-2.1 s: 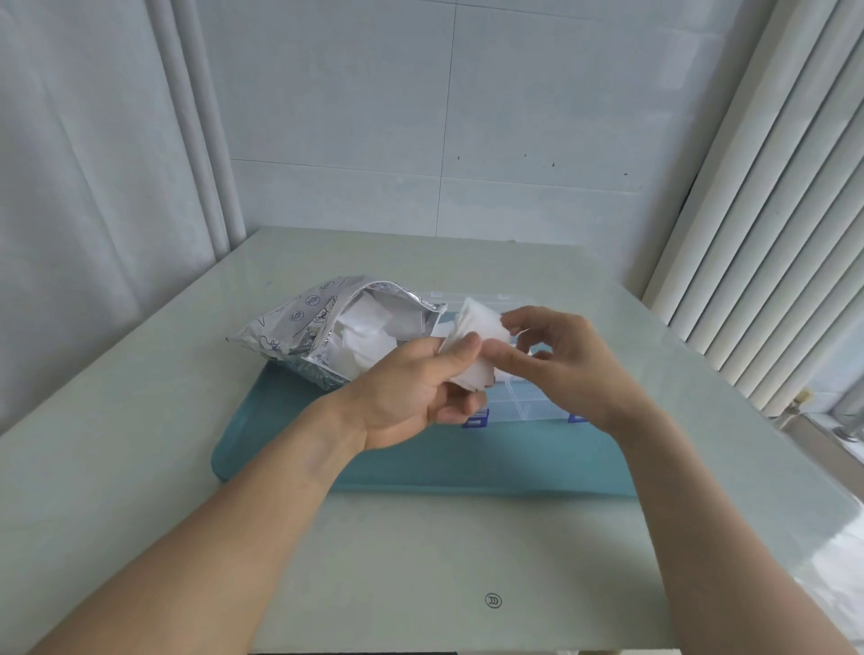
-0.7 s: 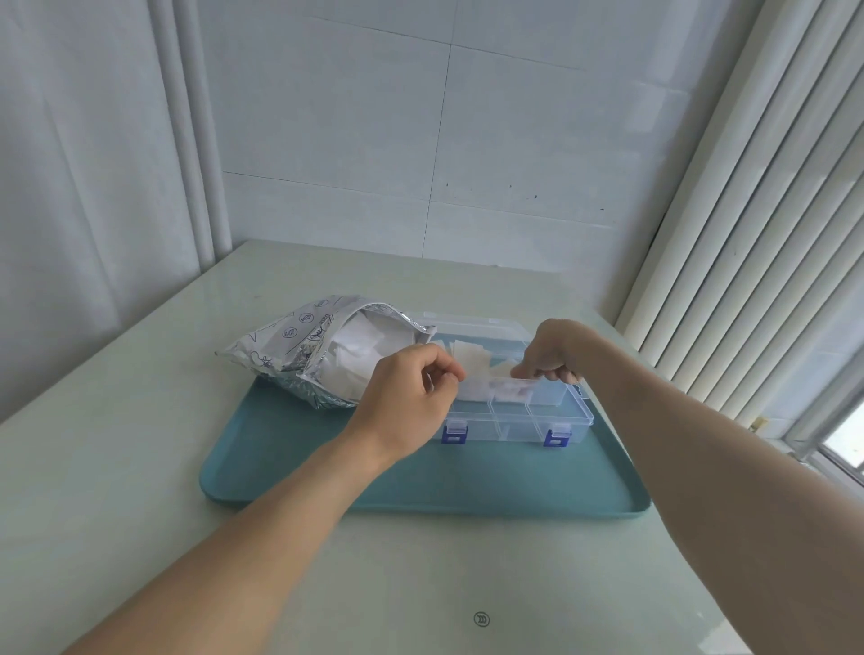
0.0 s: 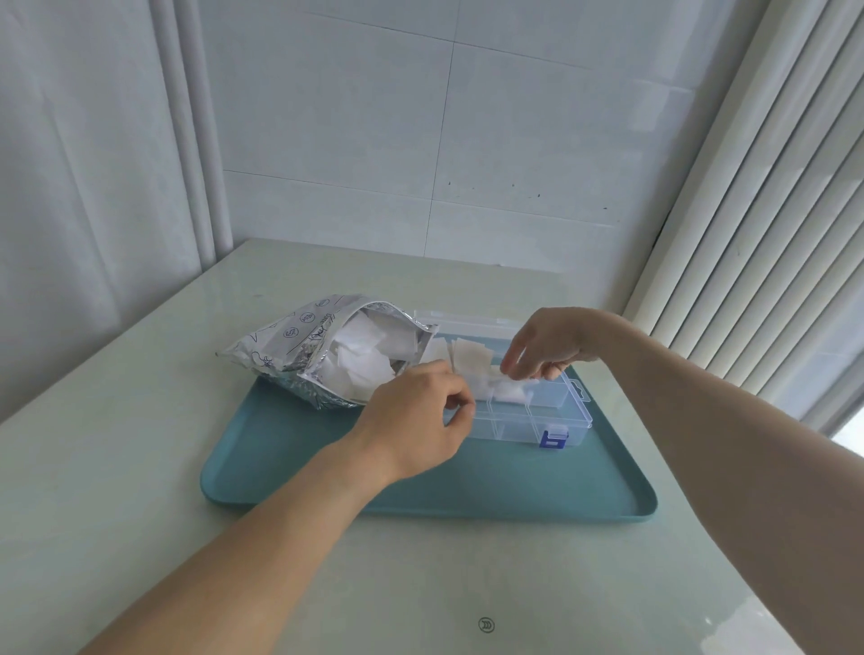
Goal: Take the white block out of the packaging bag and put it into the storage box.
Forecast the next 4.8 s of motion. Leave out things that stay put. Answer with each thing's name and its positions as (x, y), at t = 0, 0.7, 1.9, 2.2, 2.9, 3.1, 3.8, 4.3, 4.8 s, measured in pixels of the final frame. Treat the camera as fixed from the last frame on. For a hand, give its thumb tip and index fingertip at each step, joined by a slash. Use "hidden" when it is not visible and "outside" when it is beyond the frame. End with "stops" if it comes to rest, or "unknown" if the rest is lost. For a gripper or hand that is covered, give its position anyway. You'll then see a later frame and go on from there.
silver printed packaging bag: (328, 348) (328, 348) (339, 354) (331, 361) (337, 364) (325, 361) stops
stack of white square pads: hidden hidden hidden hidden (432, 338) (479, 336) (474, 381) (465, 386) (468, 389)
left hand: (471, 401)/(472, 410) (465, 396)/(466, 408) (334, 321)/(323, 341) (336, 316)/(315, 350) (368, 318)/(353, 297) (402, 312)/(406, 307) (474, 373)/(475, 368) (453, 376)/(456, 341) (467, 372)/(479, 382)
right hand: (517, 379)/(505, 372) (522, 387)/(501, 372) (429, 336)/(428, 330) (344, 383)/(360, 339) (403, 353)/(437, 354) (458, 335)/(467, 331) (450, 398)/(465, 361) (512, 333)/(500, 338) (473, 384)/(483, 363)

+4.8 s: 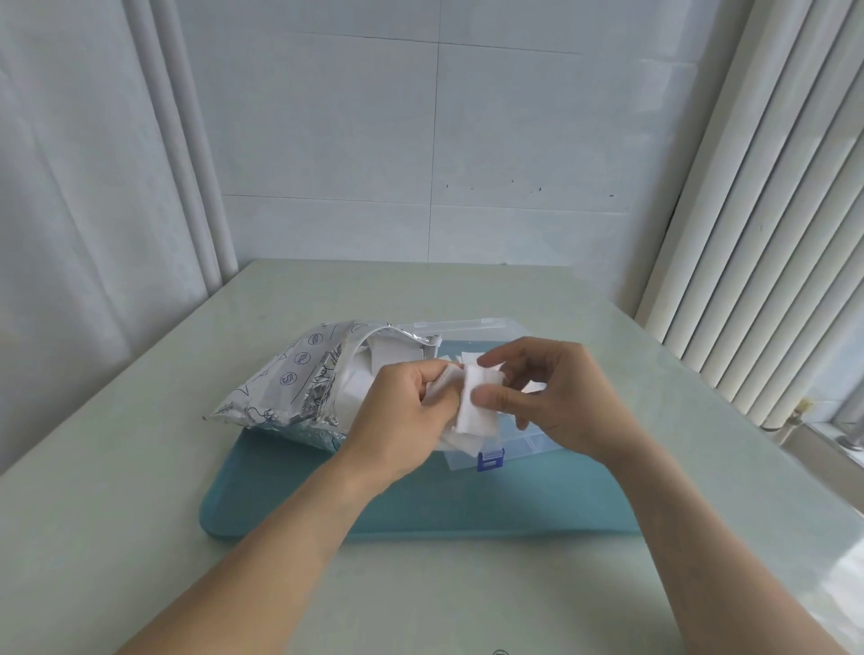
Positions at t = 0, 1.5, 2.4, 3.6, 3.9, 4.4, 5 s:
clear plastic compartment storage box: (517, 425) (517, 425) (517, 425) (517, 425) (517, 425) (498, 412) (497, 411)
stack of white square pads: (470, 401) (476, 381) (495, 431) (464, 365) (538, 338) (530, 324) (532, 316)
left hand: (467, 383)/(480, 392) (427, 367)/(441, 357) (468, 396)/(497, 393) (445, 335)/(460, 326) (477, 401)/(485, 362) (494, 421)/(491, 382) (494, 420)/(491, 389)
right hand: (474, 396)/(483, 372) (509, 365)/(516, 350) (498, 424)/(497, 408) (480, 364)/(485, 346) (542, 344)/(551, 342) (536, 335)/(538, 335) (537, 315)/(540, 312)

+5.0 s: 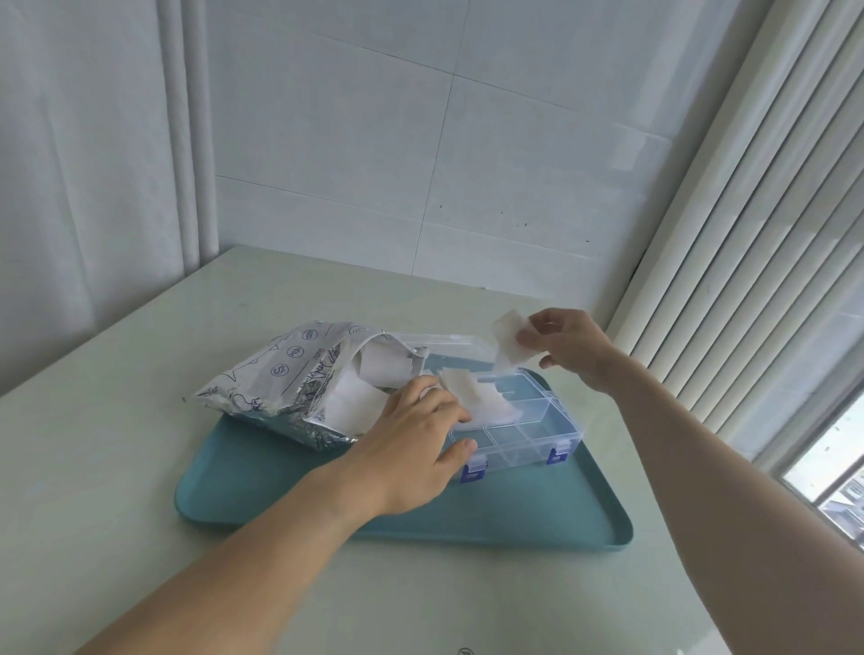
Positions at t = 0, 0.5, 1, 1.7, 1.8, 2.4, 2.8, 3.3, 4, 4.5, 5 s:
stack of white square pads: (514, 340) (491, 369) (508, 359) (492, 371) (495, 371) (499, 382) (500, 376) (496, 371) (498, 386) (494, 393) (492, 396)
left hand: (475, 432)/(473, 404) (475, 434)/(475, 406) (476, 433)/(475, 406) (478, 436)/(478, 409) (478, 437)/(477, 411) (475, 438)/(472, 412) (475, 439)/(470, 413) (474, 440)/(469, 415) (473, 440)/(470, 416) (474, 439)/(471, 415) (465, 405)/(471, 405)
right hand: (519, 340)/(521, 338) (495, 362)/(493, 361) (514, 369)/(509, 368) (496, 370)/(504, 368) (502, 372)/(510, 369) (512, 386)/(510, 386) (512, 375)/(512, 372) (508, 368)/(507, 361) (503, 382)/(514, 377) (492, 385)/(496, 375) (496, 381)/(486, 371)

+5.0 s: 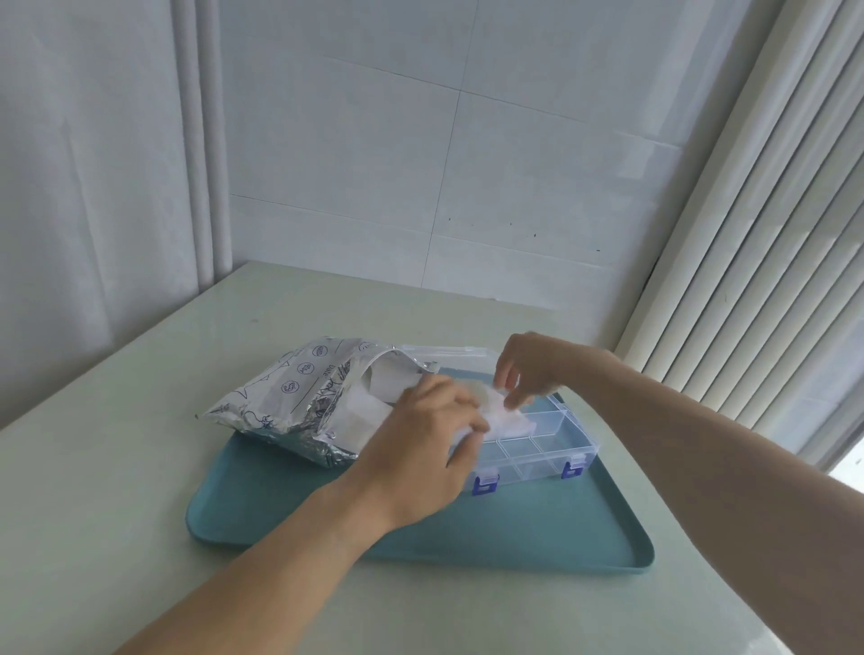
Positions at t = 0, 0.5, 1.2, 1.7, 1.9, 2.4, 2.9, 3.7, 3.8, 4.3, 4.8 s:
silver printed packaging bag: (321, 397) (333, 412) (331, 417) (333, 419) (333, 419) (333, 411) (337, 409) (319, 398) stops
stack of white square pads: hidden hidden hidden (368, 416) (363, 421) (407, 387) (436, 370) (469, 425) (465, 418) (468, 422) (475, 453)
left hand: (476, 422)/(481, 422) (369, 344)/(346, 375) (348, 344)/(325, 384) (356, 344)/(332, 385) (358, 343)/(333, 386) (357, 337)/(337, 380) (365, 337)/(352, 370) (450, 398)/(460, 426) (440, 392)/(453, 417) (444, 407)/(452, 423) (482, 429)/(464, 460)
right hand: (507, 395)/(497, 385) (370, 431)/(373, 392) (367, 411)/(367, 416) (345, 423)/(348, 423) (337, 429)/(343, 428) (398, 393)/(398, 400) (422, 371)/(425, 382) (479, 393)/(489, 423) (489, 370)/(500, 414) (482, 443)/(491, 422) (479, 460)/(498, 434)

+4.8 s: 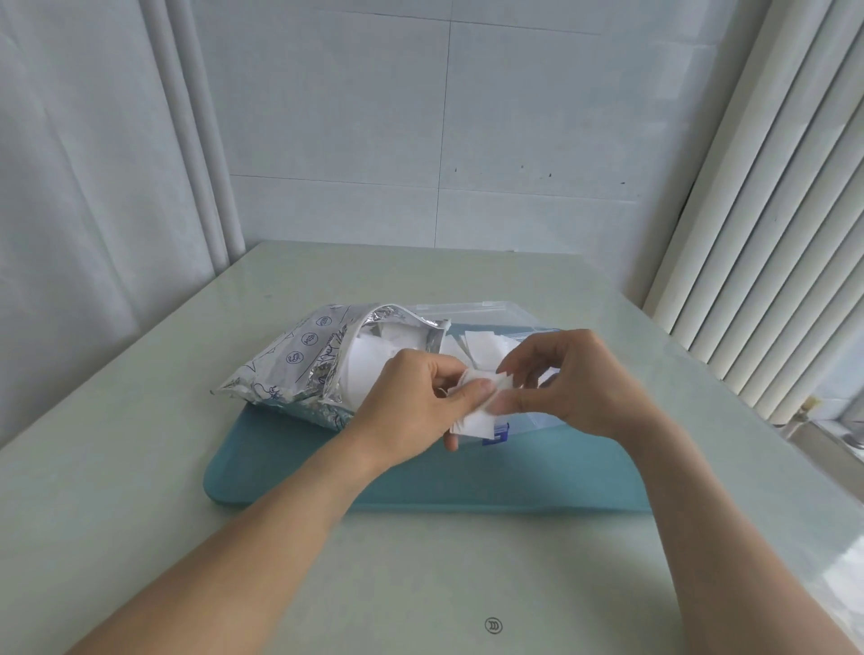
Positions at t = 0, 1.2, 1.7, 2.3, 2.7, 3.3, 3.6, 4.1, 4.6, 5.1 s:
silver printed packaging bag: (331, 362) (331, 362) (331, 362) (331, 362) (331, 362) (331, 362) (331, 362) (340, 379) (337, 376) (327, 361)
stack of white square pads: (479, 402) (482, 399) (552, 326) (528, 359) (517, 352) (521, 369) (521, 361) (521, 361) hidden hidden
stack of white square pads: hidden hidden hidden hidden hidden hidden hidden hidden (405, 348) (487, 337)
left hand: (486, 378)/(469, 411) (475, 361)/(504, 391) (491, 393)/(498, 371) (490, 396)/(493, 386) (487, 398)/(490, 396) (479, 383)/(480, 390) (396, 295)/(399, 302) (361, 314)/(341, 350) (362, 312)/(347, 347) (457, 328)/(451, 312)
right hand: (482, 408)/(503, 382) (480, 381)/(483, 372) (557, 318)/(545, 316) (533, 350)/(546, 348) (534, 354)/(533, 340) (523, 371)/(505, 363) (526, 313)/(517, 307) (395, 386)/(398, 346) (427, 341)/(427, 333) (499, 348)/(499, 348)

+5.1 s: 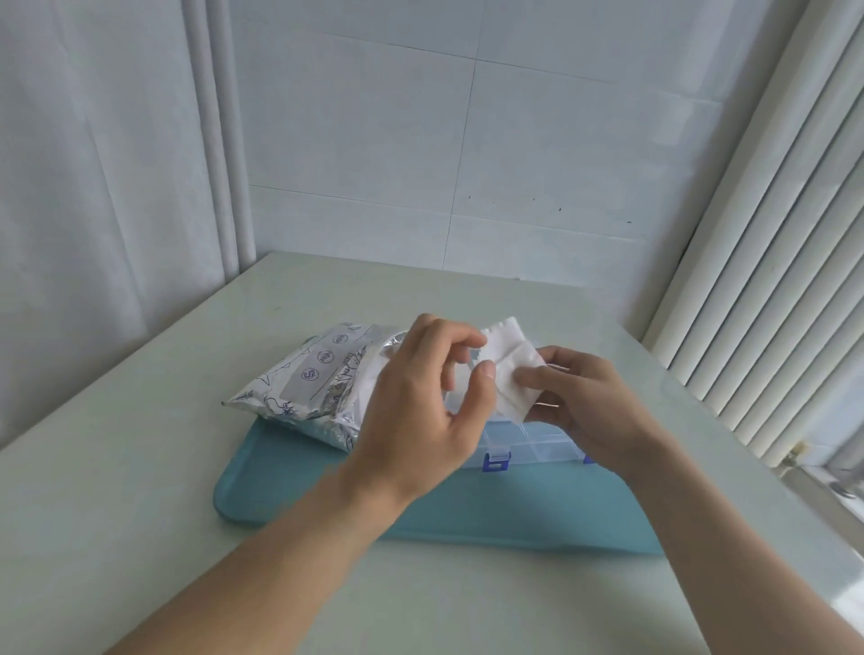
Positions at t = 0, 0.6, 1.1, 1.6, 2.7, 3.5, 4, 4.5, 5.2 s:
stack of white square pads: (505, 367) (492, 406) (504, 409) (498, 404) (493, 429) (505, 415) (499, 442) (566, 334) (533, 393)
left hand: (484, 360)/(478, 344) (483, 388)/(489, 395) (505, 422)/(505, 406) (505, 430)/(495, 403) (492, 404)/(509, 427) (485, 400)/(518, 423) (519, 450)/(540, 463) (488, 402)/(499, 390) (494, 428)/(498, 440)
right hand: (516, 380)/(516, 379) (510, 403)/(527, 397) (533, 392)/(542, 390) (550, 383)/(550, 379) (493, 441)/(511, 418) (517, 409)/(528, 417) (490, 435)/(498, 421) (560, 335)/(573, 346) (524, 389)/(559, 388)

